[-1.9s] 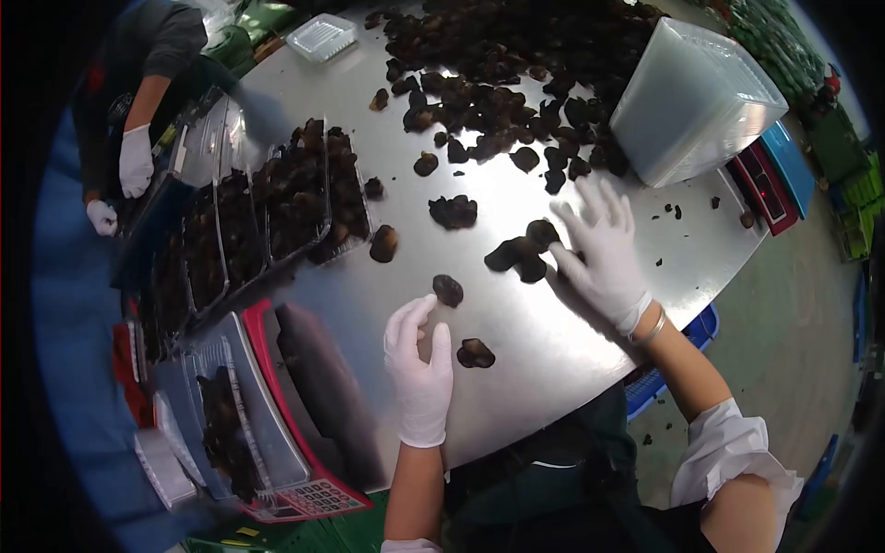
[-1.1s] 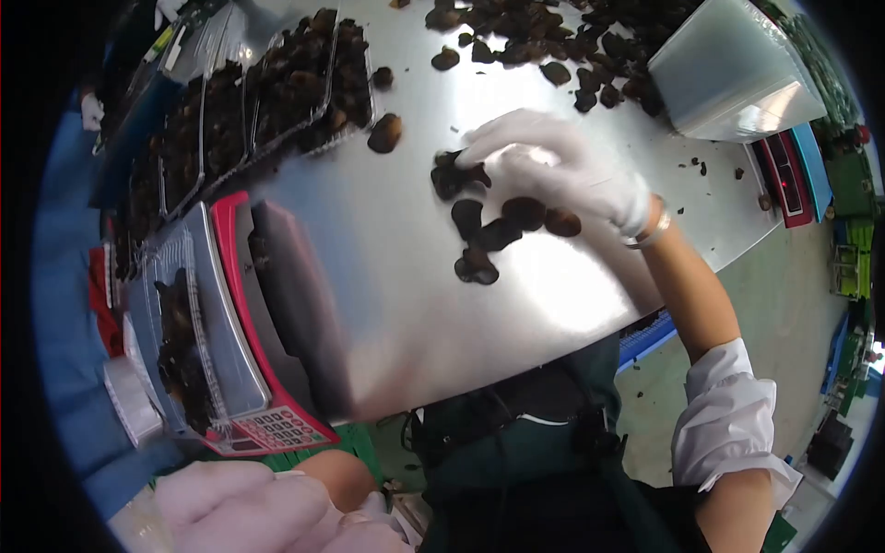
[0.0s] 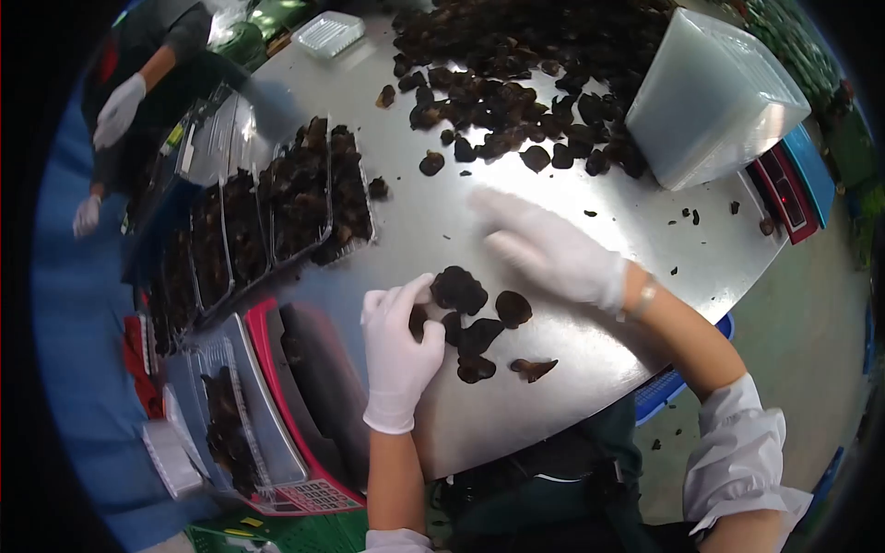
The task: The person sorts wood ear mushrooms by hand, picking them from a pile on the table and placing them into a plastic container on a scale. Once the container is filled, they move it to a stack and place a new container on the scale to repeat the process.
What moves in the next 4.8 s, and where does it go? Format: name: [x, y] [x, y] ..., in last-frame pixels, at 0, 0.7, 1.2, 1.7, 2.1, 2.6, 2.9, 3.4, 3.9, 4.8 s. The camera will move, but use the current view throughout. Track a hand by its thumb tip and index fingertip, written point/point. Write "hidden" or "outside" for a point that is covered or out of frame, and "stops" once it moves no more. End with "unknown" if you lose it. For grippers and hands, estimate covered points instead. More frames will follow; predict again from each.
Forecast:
left hand: [429, 318]/[431, 281] [460, 312]/[450, 282] [453, 306]/[443, 281] [446, 304]/[437, 281] [437, 303]/[433, 282] [434, 303]/[429, 282] [429, 304]/[425, 283] [422, 300]/[424, 280] [426, 302]/[426, 283] [420, 299]/[424, 283]
right hand: [497, 245]/[482, 197] [576, 156]/[576, 120] [552, 141]/[542, 114] [561, 287]/[549, 231] [514, 161]/[513, 132] [532, 183]/[518, 160] [484, 143]/[467, 132] [510, 300]/[477, 267] [415, 182]/[420, 157] [751, 284]/[756, 269]

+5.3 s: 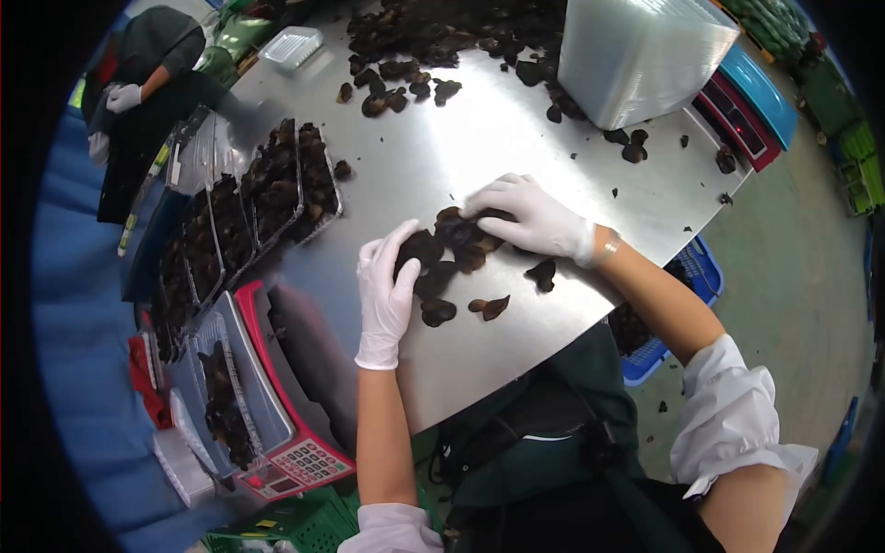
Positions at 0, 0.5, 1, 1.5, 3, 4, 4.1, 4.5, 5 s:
first handful of dark wood ear mushrooms: [454, 253] [457, 274] [459, 268] [455, 262] [199, 408] hidden hidden hidden hidden
small dark mushroom piece: hidden hidden hidden hidden hidden [513, 259] [522, 257] [211, 423] hidden
left hand: [416, 261]/[409, 224] [438, 260]/[427, 227] [469, 345]/[387, 254] [453, 297]/[437, 241] [223, 451]/[195, 434] [347, 429]/[338, 420] [388, 390]/[374, 370] [427, 361]/[408, 333] [422, 361]/[408, 339]
right hand: [486, 226]/[469, 204] [482, 274]/[461, 249] [542, 328]/[500, 209] [469, 296]/[441, 234] [216, 371]/[207, 365] [520, 258]/[500, 226] [539, 271]/[519, 241] [229, 437]/[194, 417] [437, 296]/[417, 241]

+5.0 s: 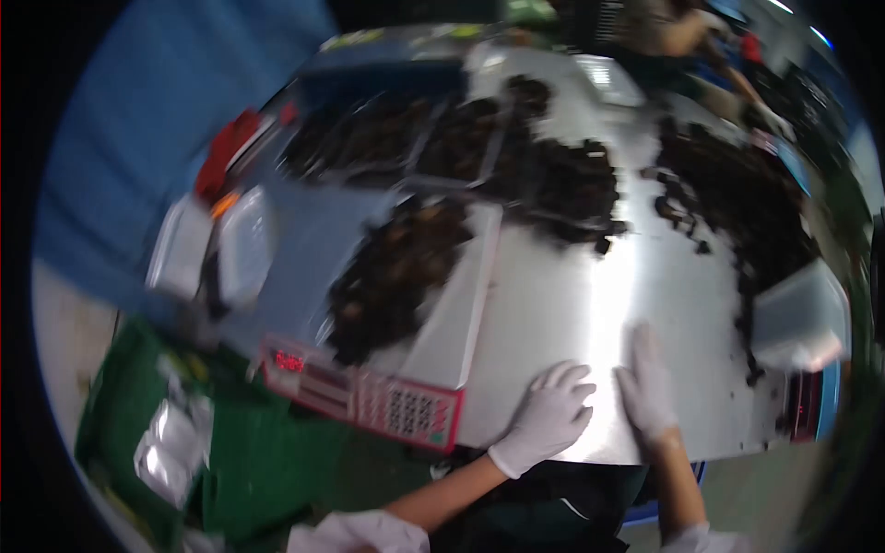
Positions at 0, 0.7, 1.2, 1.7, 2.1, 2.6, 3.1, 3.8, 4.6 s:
second handful of dark wood ear mushrooms: hidden hidden hidden hidden [711, 254] [704, 302] [686, 302] [691, 316] [679, 321]
left hand: [590, 410]/[591, 388] [619, 395]/[625, 370] [622, 341]/[631, 335] [642, 349]/[644, 317] [690, 411]/[701, 363] [625, 334]/[634, 313] [606, 315]/[616, 302] [605, 316]/[615, 306] [587, 332]/[611, 305]
right hand: [620, 373]/[639, 330] [719, 395]/[724, 378] [765, 209]/[790, 219] [721, 227]/[729, 229] [710, 242]/[723, 228] [648, 402]/[655, 355] [690, 315]/[687, 304] [753, 472]/[762, 463] [704, 346]/[726, 322]

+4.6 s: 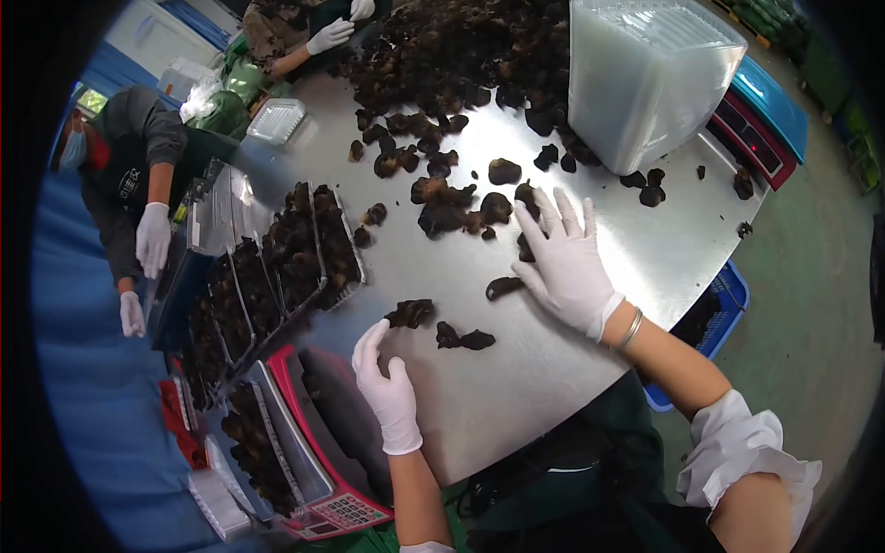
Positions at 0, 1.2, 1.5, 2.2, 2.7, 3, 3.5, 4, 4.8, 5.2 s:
second handful of dark wood ear mushrooms: [477, 256] [473, 324] stops
large reddish-brown mushroom piece: hidden hidden hidden [456, 314] [456, 314] [456, 314] [456, 314] [421, 342] [688, 363] hidden
left hand: [395, 364]/[389, 325] [401, 347]/[392, 327] [404, 347]/[396, 326] [404, 343]/[376, 315] [399, 346]/[383, 320] [391, 348]/[371, 325] [403, 324]/[400, 290] [428, 359]/[410, 330] [582, 422]/[583, 382] [496, 383]/[490, 351]
right hand: [520, 257]/[522, 205] [544, 241]/[547, 236] [469, 195]/[437, 176] [405, 239]/[387, 215] [364, 228]/[361, 210] [398, 251]/[401, 241] [501, 285]/[473, 279] [554, 265]/[540, 229] [684, 380]/[670, 341] [527, 333]/[503, 318]

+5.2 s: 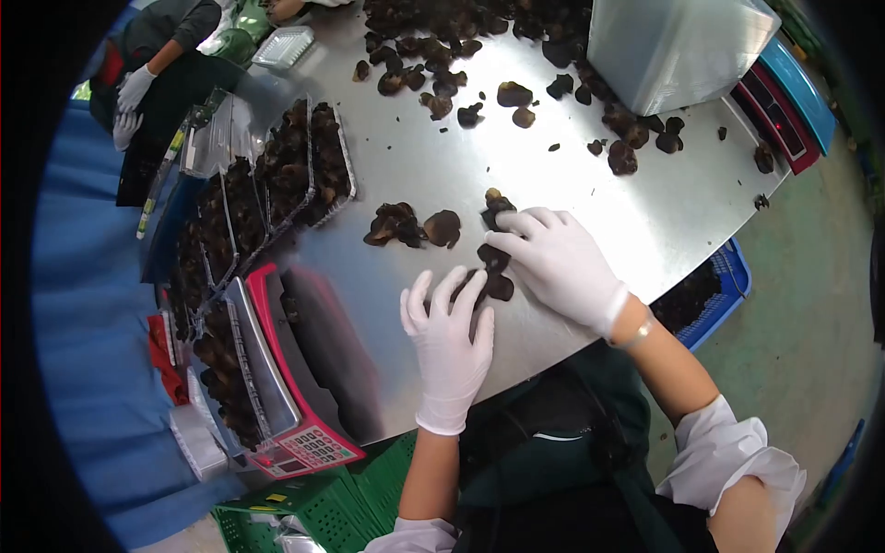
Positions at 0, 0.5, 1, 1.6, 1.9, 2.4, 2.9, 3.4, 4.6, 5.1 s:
second handful of dark wood ear mushrooms: [470, 242] [470, 242] [439, 272] [455, 275] [455, 275] [455, 275] [447, 284] [444, 280] [274, 351] [213, 381]
ruffled brown mushroom piece: [394, 225] [404, 225] [388, 273] [367, 278] [363, 278] [348, 274] [369, 281] [387, 281] hidden hidden
thin brown mushroom piece: [441, 228] [441, 228] [442, 227] [444, 236] [767, 251] hidden hidden hidden hidden hidden
left hand: [483, 314]/[479, 275] [393, 234]/[381, 193] [388, 292]/[370, 252] [369, 289]/[338, 260] [364, 291]/[334, 255] [338, 296]/[341, 265] [331, 290]/[358, 265] [383, 272]/[368, 242] [283, 380]/[235, 348] [227, 410]/[194, 389]
right hand: [523, 260]/[497, 239] [573, 224]/[562, 180] [450, 229]/[436, 214] [467, 259]/[452, 243] [778, 267]/[787, 239] [504, 222]/[480, 185] [491, 303]/[475, 278] [489, 287]/[480, 234] [278, 368]/[242, 352] [207, 364]/[191, 374]

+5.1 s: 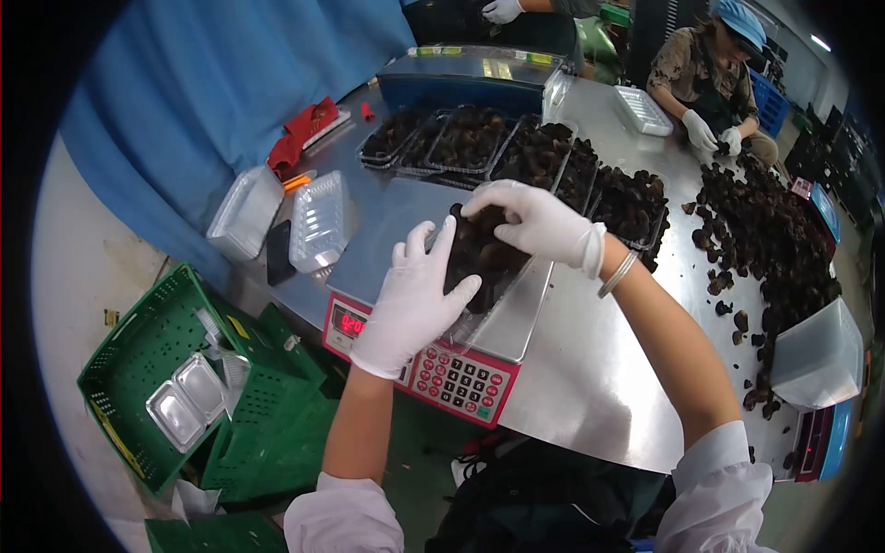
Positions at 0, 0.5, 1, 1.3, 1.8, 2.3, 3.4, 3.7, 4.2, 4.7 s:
second handful of dark wood ear mushrooms: [481, 246] [465, 259] hidden hidden hidden hidden hidden hidden hidden hidden
small black mushroom piece: hidden hidden hidden [566, 290] [609, 290] [597, 282] [590, 347] [580, 328] stops
empty clear plastic tray: [319, 221] [319, 221] [319, 218] [319, 216] [321, 216] [297, 201] [573, 368] [576, 369] [561, 366] [561, 366]
left hand: [473, 281]/[445, 221] [371, 236]/[372, 213] [344, 224]/[331, 226] [350, 209]/[344, 220] [338, 207]/[340, 209] [297, 180]/[296, 189] [604, 417]/[595, 409] [592, 434]/[592, 416] [453, 332]/[432, 285] [433, 277]/[429, 244]
right hand: [501, 233]/[469, 214] [503, 230]/[472, 204] [649, 294]/[638, 262] [704, 354]/[702, 327] [615, 340]/[617, 294] [611, 296]/[607, 267] [586, 356]/[578, 350] [547, 272]/[536, 255] [470, 259]/[447, 243] [465, 259]/[440, 248]

